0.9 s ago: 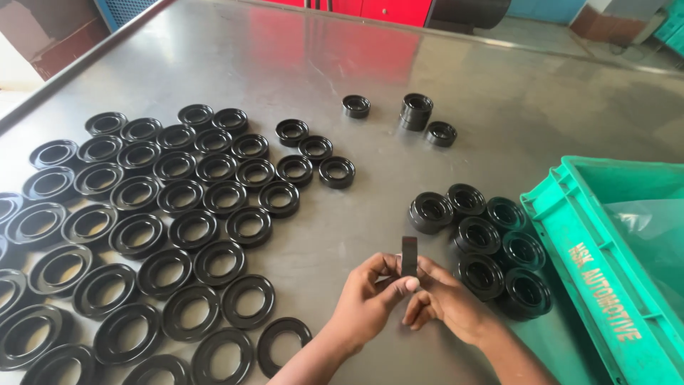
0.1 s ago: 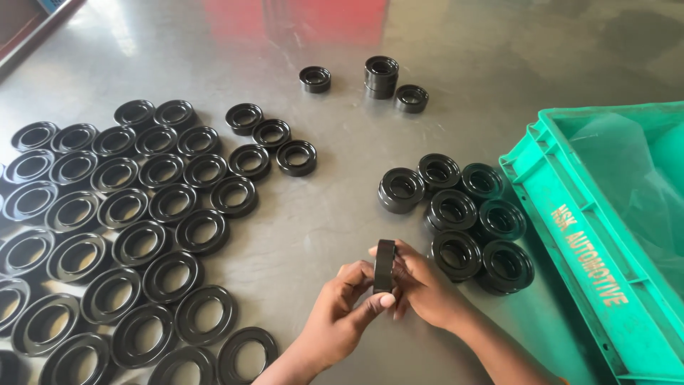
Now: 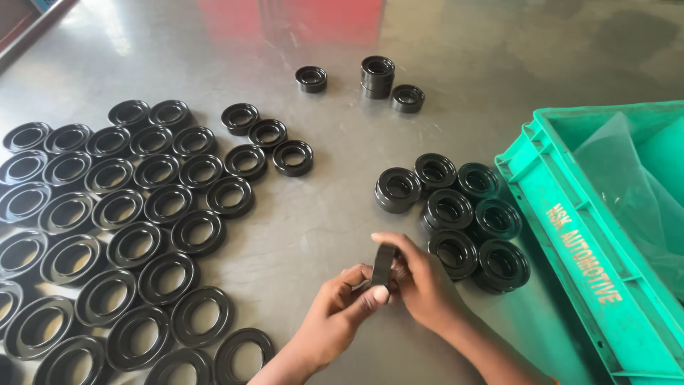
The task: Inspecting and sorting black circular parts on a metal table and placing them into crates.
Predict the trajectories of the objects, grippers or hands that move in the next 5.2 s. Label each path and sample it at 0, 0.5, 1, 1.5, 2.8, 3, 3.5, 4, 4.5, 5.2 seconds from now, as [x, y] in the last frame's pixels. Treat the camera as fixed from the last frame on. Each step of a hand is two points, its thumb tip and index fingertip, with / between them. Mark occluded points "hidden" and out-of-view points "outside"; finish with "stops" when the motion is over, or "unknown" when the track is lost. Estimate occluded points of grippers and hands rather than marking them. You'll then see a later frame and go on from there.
black ring seal: [383, 266] [386, 269] [355, 269] [349, 282] [395, 231] [395, 231] [395, 231] [395, 231] [395, 231] hidden
black ring seal: [245, 358] [245, 358] [245, 358] [245, 358] [381, 276] [379, 288] [386, 283] [349, 280] [346, 284] [403, 228]
black ring seal: [202, 315] [202, 315] [202, 315] [202, 315] [202, 315] [202, 315] [202, 315] [202, 315] [202, 315] [213, 304]
left hand: [387, 295]/[389, 289] [393, 302]/[391, 289] [322, 245]/[359, 248] [312, 248]/[361, 260] [382, 301]/[387, 293] [378, 304]/[384, 301] [393, 313]/[394, 297] [315, 257]/[363, 263] [305, 258]/[354, 265] [253, 325]/[214, 305]
right hand: [384, 265]/[373, 247] [382, 278]/[372, 252] [370, 278]/[367, 256] [343, 322]/[335, 280] [394, 268]/[377, 242] [391, 282]/[370, 250] [385, 296]/[372, 255] [364, 285]/[361, 256] [339, 327]/[327, 288] [382, 247]/[384, 226]

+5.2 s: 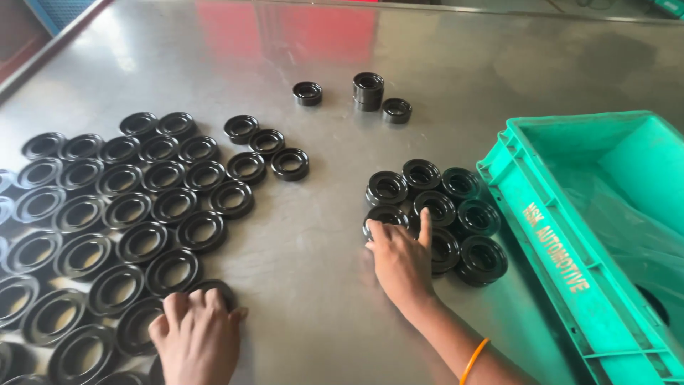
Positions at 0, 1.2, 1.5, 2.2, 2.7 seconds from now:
black ring seal: [212, 299] [374, 271] [374, 271] [332, 274] [357, 271]
left hand: [250, 319]/[212, 302] [379, 301]/[379, 287] [382, 304]/[383, 287] [292, 251]/[346, 249] [329, 239]/[337, 258]
right hand: [368, 242]/[369, 222] [371, 277]/[360, 257] [376, 279]/[362, 254] [350, 301]/[348, 280] [345, 299]/[345, 287]

